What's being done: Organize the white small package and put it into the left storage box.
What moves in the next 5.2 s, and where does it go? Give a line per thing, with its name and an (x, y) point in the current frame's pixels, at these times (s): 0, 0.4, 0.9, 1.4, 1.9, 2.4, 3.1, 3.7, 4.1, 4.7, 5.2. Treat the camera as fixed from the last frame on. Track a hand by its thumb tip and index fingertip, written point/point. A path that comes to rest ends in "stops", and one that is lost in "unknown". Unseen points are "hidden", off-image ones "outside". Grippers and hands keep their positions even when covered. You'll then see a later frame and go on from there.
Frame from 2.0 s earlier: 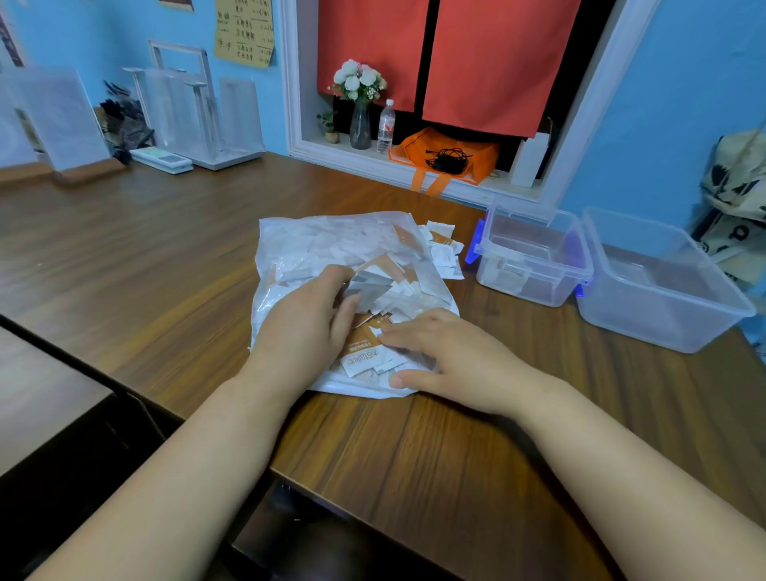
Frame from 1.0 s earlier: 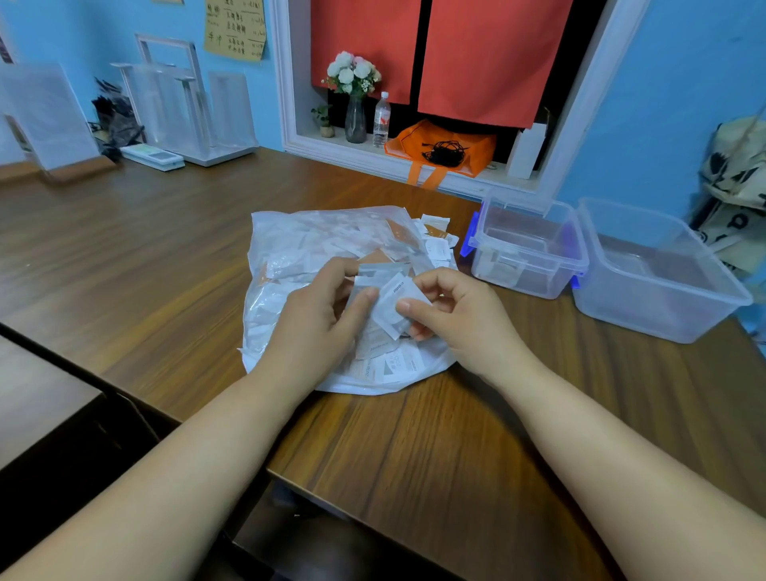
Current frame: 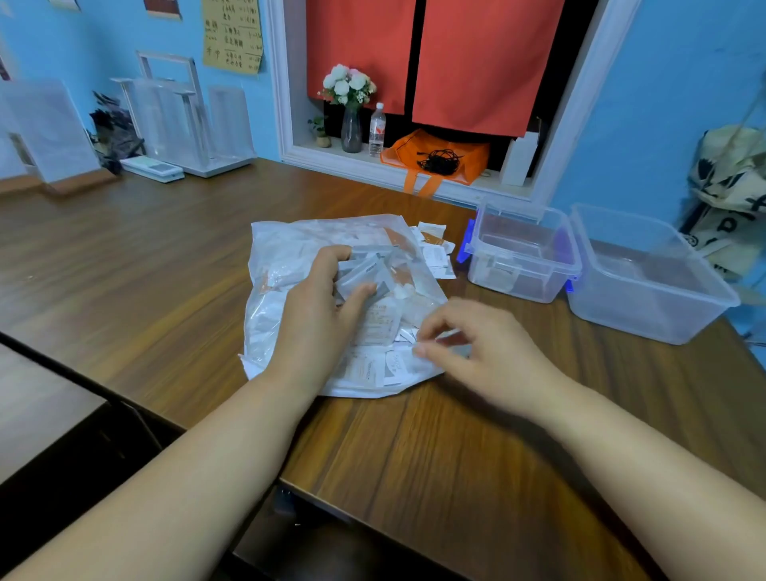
stack of white sachets: (363, 273) (375, 282) (386, 295) (397, 302) (553, 312) (544, 348) (563, 350) (556, 352) (575, 307) (508, 229) (495, 247)
left hand: (374, 279)/(361, 255) (374, 290)/(378, 268) (386, 304)/(382, 276) (388, 282)/(386, 269) (547, 312)/(552, 285) (546, 347)/(546, 300) (551, 343)/(547, 296) (548, 341)/(553, 320) (560, 296)/(559, 277) (508, 265)/(485, 223) (505, 260)/(484, 221)
right hand: (409, 341)/(410, 334) (400, 386)/(384, 355) (398, 384)/(389, 336) (422, 311)/(422, 298) (542, 319)/(548, 273) (543, 351)/(534, 298) (558, 353)/(547, 321) (563, 346)/(545, 310) (565, 314)/(566, 297) (512, 236)/(507, 226) (494, 240)/(492, 243)

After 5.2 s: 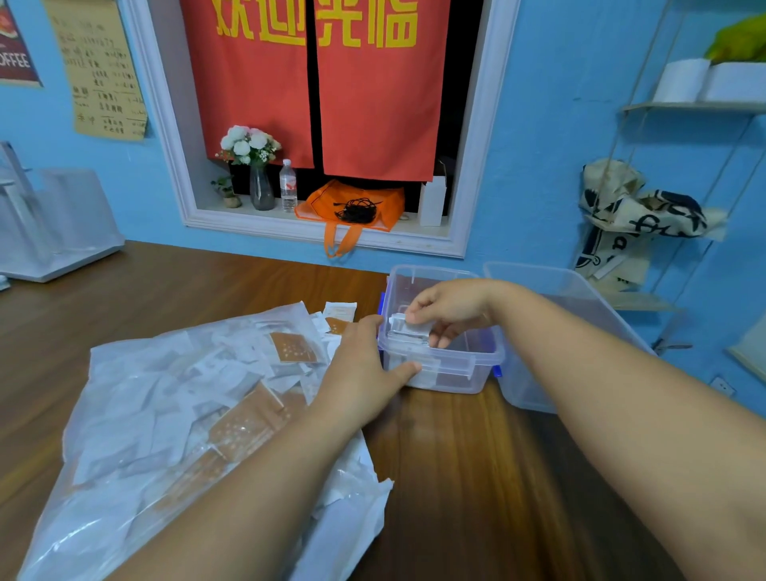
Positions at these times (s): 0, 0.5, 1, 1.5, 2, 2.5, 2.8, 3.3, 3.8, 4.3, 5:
stack of white sachets: (409, 331) (407, 338) (410, 349) stops
stack of brown and white sachets: (263, 505) (263, 505) (263, 505) (263, 505) (277, 503) (306, 461) (227, 523) (142, 502) (162, 431) (174, 447) (129, 445)
left hand: (420, 356)/(390, 308) (420, 357)/(386, 305) (402, 331)/(381, 288) (211, 549)/(223, 553) outside/(246, 545) (211, 517)/(207, 544) (178, 472)/(188, 487) (144, 492)/(96, 547) (151, 437)/(148, 405) (166, 450)/(163, 409) (130, 434)/(122, 473)
right hand: (408, 322)/(406, 325) (399, 328)/(402, 331) (393, 301)/(385, 299) (299, 515)/(274, 486) (270, 523)/(269, 459) (323, 437)/(324, 435) (249, 489)/(259, 480) (275, 487)/(258, 470) (250, 450)/(223, 417) (258, 472)/(216, 405) (231, 411)/(224, 421)

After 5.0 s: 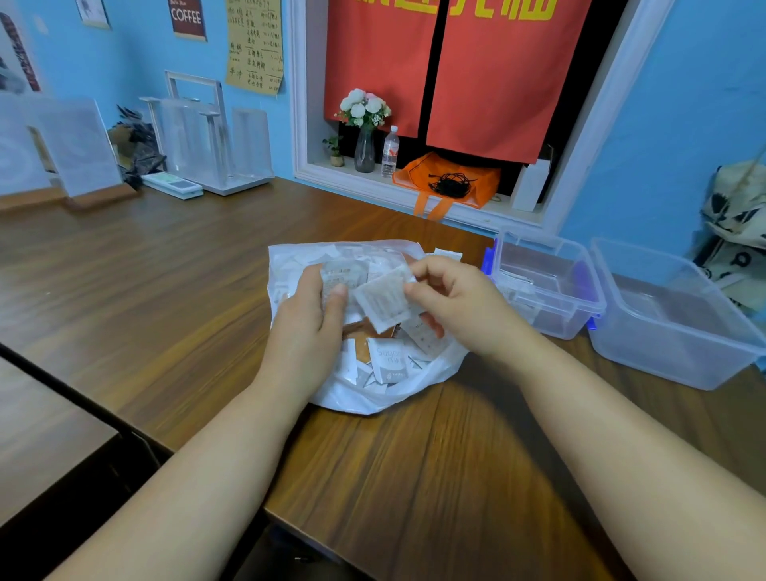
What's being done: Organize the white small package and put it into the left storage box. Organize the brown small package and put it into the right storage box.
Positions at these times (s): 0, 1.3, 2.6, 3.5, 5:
stack of brown and white sachets: (345, 284) (330, 266) (608, 410) (610, 408) (664, 338)
large clear plastic box: (673, 314) (673, 314) (673, 314) (673, 314) (714, 288)
left hand: (342, 280)/(342, 298) (331, 256)/(330, 246) (610, 413)/(606, 376) (603, 414)/(604, 384) (633, 350)/(625, 343)
right hand: (402, 283)/(398, 288) (408, 285)/(399, 268) (619, 375)/(598, 367) (589, 414)/(587, 383) (668, 342)/(653, 317)

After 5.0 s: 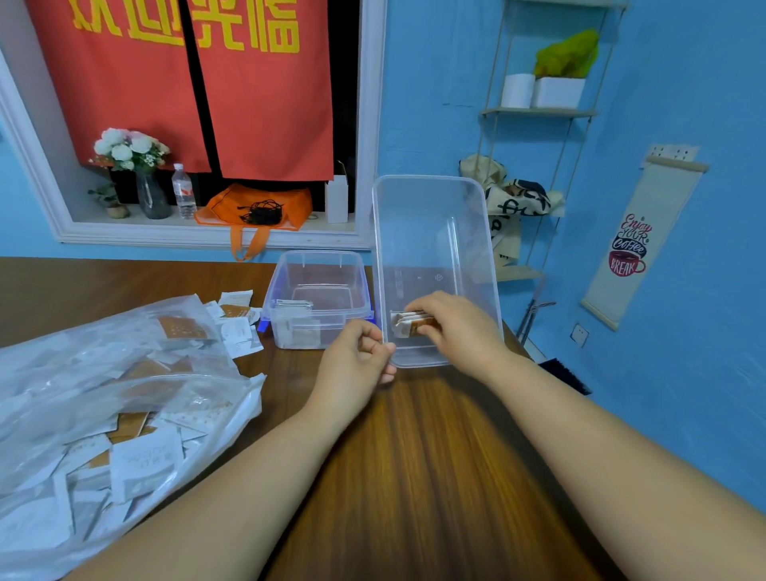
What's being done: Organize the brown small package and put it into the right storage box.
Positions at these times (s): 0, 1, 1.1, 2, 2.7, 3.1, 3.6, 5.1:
stack of brown and white sachets: (410, 322) (409, 340) (405, 336) hidden (409, 335) stops
stack of white sachets: hidden hidden hidden hidden hidden hidden (61, 475) (26, 449)
large clear plastic box: (436, 268) (432, 275) (429, 284) (427, 297) stops
left hand: (389, 343)/(384, 338) (386, 334)/(379, 302) (385, 339)/(379, 304) (322, 401)/(338, 393) (111, 504)/(113, 436) (72, 519)/(73, 445) (73, 447)/(64, 447) (36, 440)/(4, 419)
right hand: (417, 323)/(403, 306) (405, 347)/(395, 321) (406, 335)/(398, 316) (323, 377)/(308, 372) (184, 467)/(177, 444) (145, 498)/(124, 446) (168, 417)/(159, 399) (183, 457)/(164, 437)

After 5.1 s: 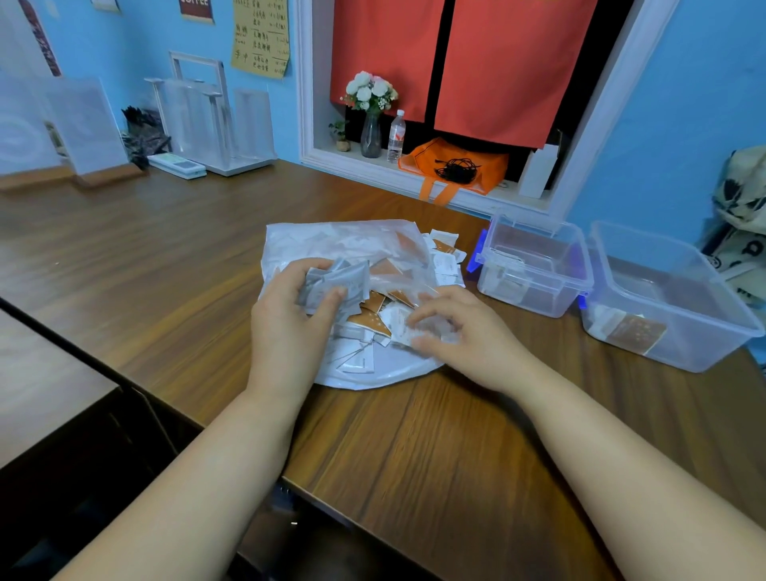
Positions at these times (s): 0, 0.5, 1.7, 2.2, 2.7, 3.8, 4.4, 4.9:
stack of white sachets: (337, 287) (355, 294) (436, 266) (604, 345) (591, 365) (579, 359) (585, 363) (597, 355)
left hand: (341, 285)/(335, 261) (359, 298)/(359, 276) (428, 261)/(437, 243) (615, 367)/(603, 321) (592, 372)/(593, 320) (572, 356)/(568, 310) (584, 364)/(574, 336) (591, 349)/(587, 307)
right hand: (409, 342)/(401, 321) (415, 316)/(411, 305) (528, 271)/(512, 277) (640, 347)/(628, 341) (577, 375)/(582, 325) (582, 360)/(566, 320) (577, 365)/(568, 335) (580, 362)/(570, 333)

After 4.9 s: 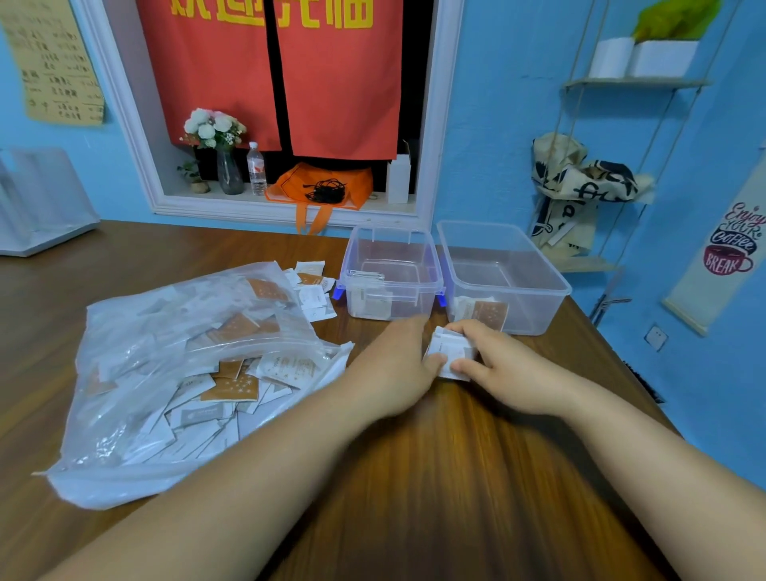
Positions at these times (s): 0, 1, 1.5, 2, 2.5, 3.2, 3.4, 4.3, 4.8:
stack of white sachets: (451, 351) (367, 266) (365, 269) stops
brown sachet: (231, 389) (231, 389) (231, 389) (231, 389) (231, 389) (231, 389) (231, 389) (276, 326) (238, 372)
left hand: (446, 347)/(436, 307) (383, 291)/(356, 250) (383, 289)/(357, 247) (382, 290)/(356, 250) (358, 261)/(336, 229) (191, 409)/(211, 395) (209, 377)/(222, 348) (188, 330)/(191, 338) (205, 326)/(214, 333)
right hand: (442, 360)/(429, 335) (369, 274)/(360, 262) (358, 266)/(362, 265) (361, 266)/(358, 265) (361, 242)/(355, 240) (273, 375)/(256, 358) (270, 372)/(258, 332) (301, 311)/(299, 319) (259, 348)/(262, 355)

